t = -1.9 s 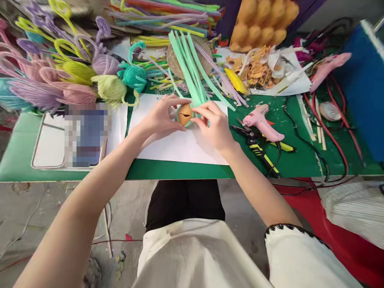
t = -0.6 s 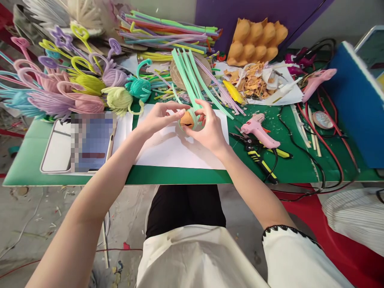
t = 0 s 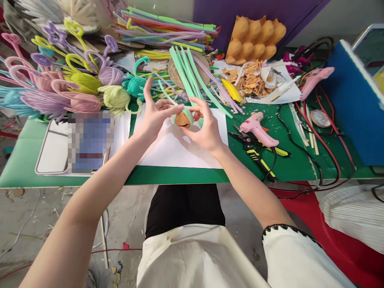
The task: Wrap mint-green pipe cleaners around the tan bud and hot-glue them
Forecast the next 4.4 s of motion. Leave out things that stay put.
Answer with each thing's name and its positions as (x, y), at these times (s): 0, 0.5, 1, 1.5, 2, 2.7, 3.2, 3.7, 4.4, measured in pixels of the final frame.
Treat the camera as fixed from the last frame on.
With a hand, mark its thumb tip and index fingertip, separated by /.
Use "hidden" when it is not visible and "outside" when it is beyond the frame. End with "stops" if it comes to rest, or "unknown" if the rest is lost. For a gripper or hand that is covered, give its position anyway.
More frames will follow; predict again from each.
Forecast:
tan bud wrapped with mint-green pipe cleaner: (184, 119) (186, 114) (181, 111) (182, 116) (183, 119) (185, 119) stops
pink hot glue gun: (256, 128) (256, 128) (256, 128) (256, 128) (256, 128) (256, 128) (257, 124) (299, 92) (222, 118)
left hand: (181, 106)/(170, 84) (187, 104)/(193, 110) (186, 111)/(178, 101) (189, 128)/(184, 104) (190, 131)/(187, 112) (187, 129)/(187, 112) (186, 129)/(187, 116) stops
right hand: (178, 126)/(186, 99) (183, 123)/(190, 95) (181, 127)/(187, 98) (191, 116)/(187, 117) (194, 120)/(190, 122) (241, 124)/(243, 113) (258, 137)/(263, 126) (278, 102)/(272, 112) (219, 132)/(223, 138)

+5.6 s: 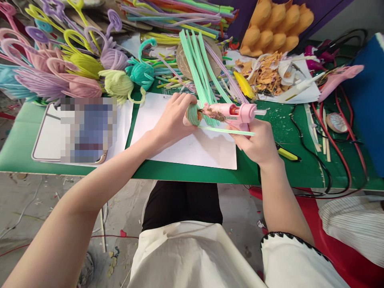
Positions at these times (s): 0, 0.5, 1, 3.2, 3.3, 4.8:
pink hot glue gun: (233, 114) (234, 115) (235, 117) hidden hidden (271, 135)
left hand: (194, 123)/(197, 109) (195, 123)/(197, 108) (193, 124)/(196, 110) (193, 124)/(197, 108) (193, 124)/(197, 108) (202, 127)/(201, 106)

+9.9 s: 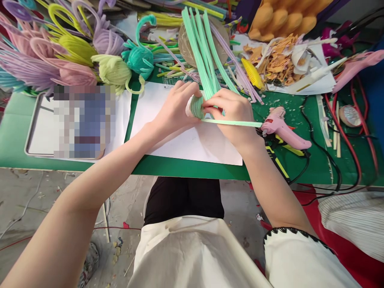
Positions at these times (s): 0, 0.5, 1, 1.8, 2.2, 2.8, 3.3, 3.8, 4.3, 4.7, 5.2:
left hand: (202, 118)/(199, 102) (203, 118)/(201, 101) (206, 118)/(205, 96) (208, 117)/(206, 104) (209, 117)/(204, 104) (208, 116)/(204, 104) (207, 118)/(202, 104) (208, 117)/(203, 104) (208, 117)/(203, 104) (207, 118)/(203, 103) (206, 119)/(201, 101)
right hand: (207, 106)/(201, 112) (206, 106)/(200, 111) (204, 106)/(202, 111) (203, 106)/(204, 110) (204, 105)/(203, 112) (201, 104)/(202, 110) (211, 115)/(204, 115) (208, 116)/(200, 113) (208, 116)/(199, 113) (211, 115)/(203, 111) (210, 113)/(207, 116)

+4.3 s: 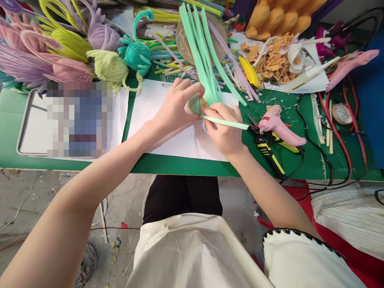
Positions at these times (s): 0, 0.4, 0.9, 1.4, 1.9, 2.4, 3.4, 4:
left hand: (206, 115)/(201, 102) (205, 116)/(202, 101) (204, 117)/(199, 99) (200, 112)/(193, 93) (197, 112)/(191, 92) (204, 121)/(196, 96) (193, 117)/(200, 101) (190, 118)/(199, 101)
right hand: (206, 113)/(198, 111) (210, 113)/(201, 109) (208, 110)/(205, 114) (211, 104)/(207, 107) (205, 99)/(199, 101) (206, 102)/(202, 104) (205, 136)/(198, 142) (271, 131)/(282, 123)

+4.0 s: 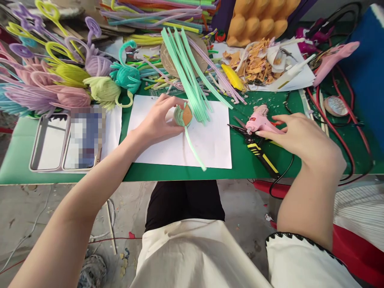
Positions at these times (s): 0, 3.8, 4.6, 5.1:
pink hot glue gun: (262, 122) (219, 120) (219, 118) (219, 116)
right hand: (259, 132)/(271, 122) (213, 130)/(212, 129) unknown

